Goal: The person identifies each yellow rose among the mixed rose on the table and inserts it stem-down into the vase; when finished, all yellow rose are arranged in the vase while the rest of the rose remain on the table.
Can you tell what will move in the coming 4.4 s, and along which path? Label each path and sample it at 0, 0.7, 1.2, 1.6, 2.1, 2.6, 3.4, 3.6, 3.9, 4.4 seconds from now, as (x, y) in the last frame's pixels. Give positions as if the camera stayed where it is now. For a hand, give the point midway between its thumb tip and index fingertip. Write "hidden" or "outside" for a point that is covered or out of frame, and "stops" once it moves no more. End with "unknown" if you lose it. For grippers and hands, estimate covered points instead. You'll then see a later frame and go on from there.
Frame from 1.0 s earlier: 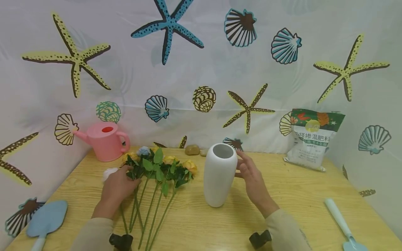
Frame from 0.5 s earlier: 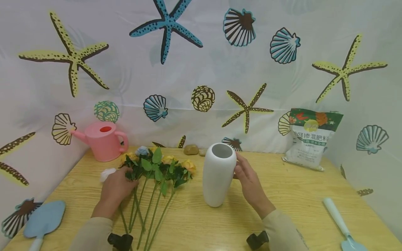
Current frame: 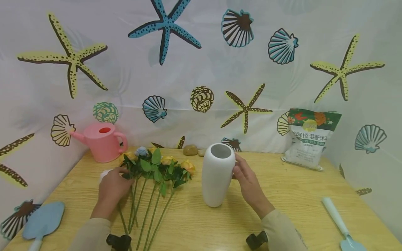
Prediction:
yellow rose: (131, 174) (128, 172) (128, 161) (130, 149) (153, 137) (142, 120) (186, 123) (196, 127) (203, 132) (206, 140)
left hand: (131, 173) (126, 165) (126, 157) (131, 148) (154, 137) (147, 121) (189, 128) (196, 131) (203, 137) (202, 140)

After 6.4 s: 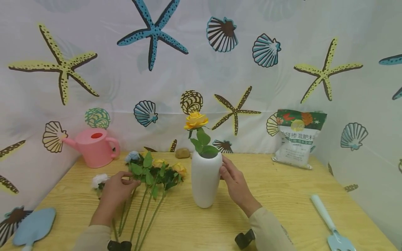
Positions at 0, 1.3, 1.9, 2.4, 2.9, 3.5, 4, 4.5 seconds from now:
yellow rose: (143, 174) (144, 171) (154, 157) (135, 140) (140, 126) (176, 125) (190, 133) (196, 142)
left hand: (135, 174) (137, 171) (154, 156) (145, 139) (153, 130) (179, 131) (190, 137) (192, 142)

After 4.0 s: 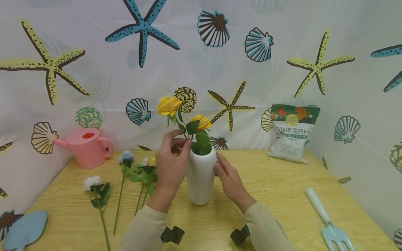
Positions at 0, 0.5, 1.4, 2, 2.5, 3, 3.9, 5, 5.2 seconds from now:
yellow rose: (182, 130) (189, 140) (193, 139) stops
yellow rose: (149, 183) (149, 183) (149, 183) (149, 183) (146, 183) (138, 165) (113, 126) (178, 128) (182, 132)
left hand: (183, 135) (185, 139) (153, 153) (144, 176) (147, 180) (140, 156) (122, 125) (179, 133) (182, 136)

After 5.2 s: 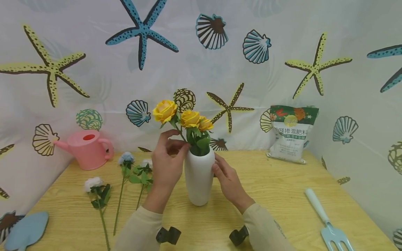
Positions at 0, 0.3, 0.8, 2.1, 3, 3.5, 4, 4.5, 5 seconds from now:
yellow rose: hidden hidden hidden (156, 191) (146, 162) (117, 125) (150, 127) (180, 139) (187, 147)
left hand: (181, 137) (182, 140) (181, 139) (154, 185) (145, 160) (133, 130) (161, 134) (180, 144) (187, 149)

